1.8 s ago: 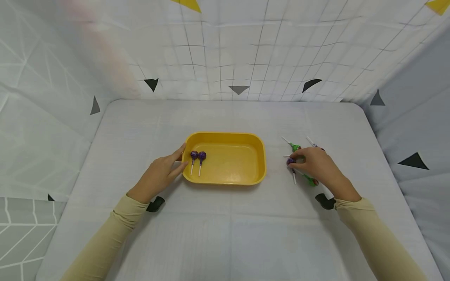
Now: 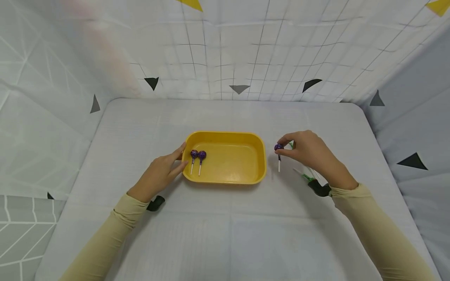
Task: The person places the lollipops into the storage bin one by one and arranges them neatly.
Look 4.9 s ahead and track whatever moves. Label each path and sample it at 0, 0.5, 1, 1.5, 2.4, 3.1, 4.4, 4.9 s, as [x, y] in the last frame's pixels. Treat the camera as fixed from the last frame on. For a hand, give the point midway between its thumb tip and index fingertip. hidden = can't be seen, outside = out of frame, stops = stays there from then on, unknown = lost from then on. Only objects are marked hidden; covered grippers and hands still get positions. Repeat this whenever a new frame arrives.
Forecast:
purple lollipop: [279, 155] [271, 155] [264, 155] [251, 156] [236, 158] [228, 163] [213, 163] [212, 163]
right hand: [282, 151] [274, 151] [266, 151] [253, 152] [239, 155] [230, 157] [216, 156] [213, 157]

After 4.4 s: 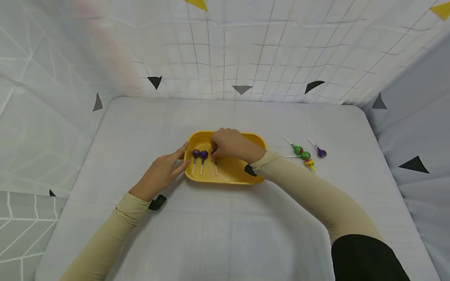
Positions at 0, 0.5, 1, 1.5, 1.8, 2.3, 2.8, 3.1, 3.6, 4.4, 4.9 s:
right hand: [218, 156] [215, 156] [214, 157] [215, 157] [215, 156] [216, 155] [221, 150] [228, 147] [244, 144] [287, 144] [309, 146]

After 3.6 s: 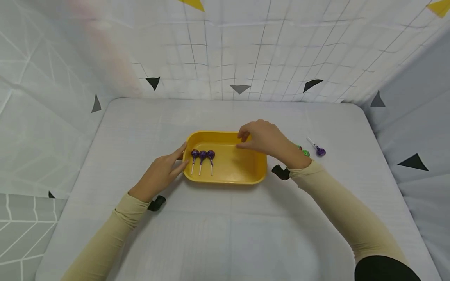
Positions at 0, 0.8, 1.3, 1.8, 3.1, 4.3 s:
purple lollipop: [318, 148] [318, 148] [318, 148] [318, 148] [317, 149] [297, 143]
right hand: [243, 143] [285, 143] [308, 145] [324, 150] [323, 152] [302, 140]

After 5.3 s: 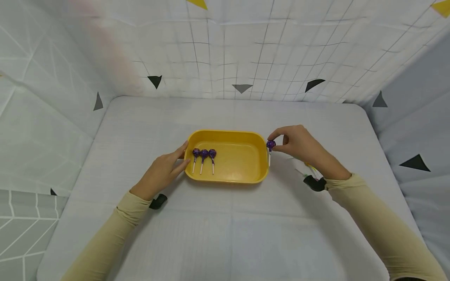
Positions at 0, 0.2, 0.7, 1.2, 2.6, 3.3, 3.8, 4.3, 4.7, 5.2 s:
purple lollipop: [270, 150] [266, 151] [256, 152] [249, 153] [225, 155] [221, 160] stops
right hand: [276, 146] [271, 148] [260, 150] [252, 150] [229, 152] [225, 154] stops

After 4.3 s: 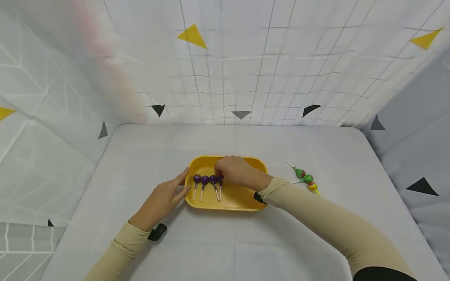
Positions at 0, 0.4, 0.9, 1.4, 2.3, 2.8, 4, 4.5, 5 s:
right hand: [225, 178] [226, 178] [226, 179] [226, 177] [243, 170] [254, 166] [283, 163] [297, 166] [307, 170]

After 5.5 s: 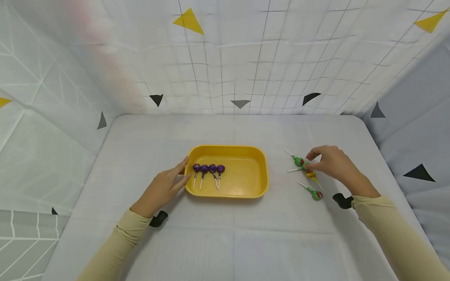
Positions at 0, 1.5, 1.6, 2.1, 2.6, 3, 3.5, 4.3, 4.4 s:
green lollipop: [302, 169] [304, 168] [304, 167] [301, 165] [297, 162] [292, 161] [284, 160] [268, 163] [265, 164]
right hand: [310, 165] [309, 167] [310, 166] [307, 163] [303, 161] [298, 159] [289, 158] [272, 160] [270, 161]

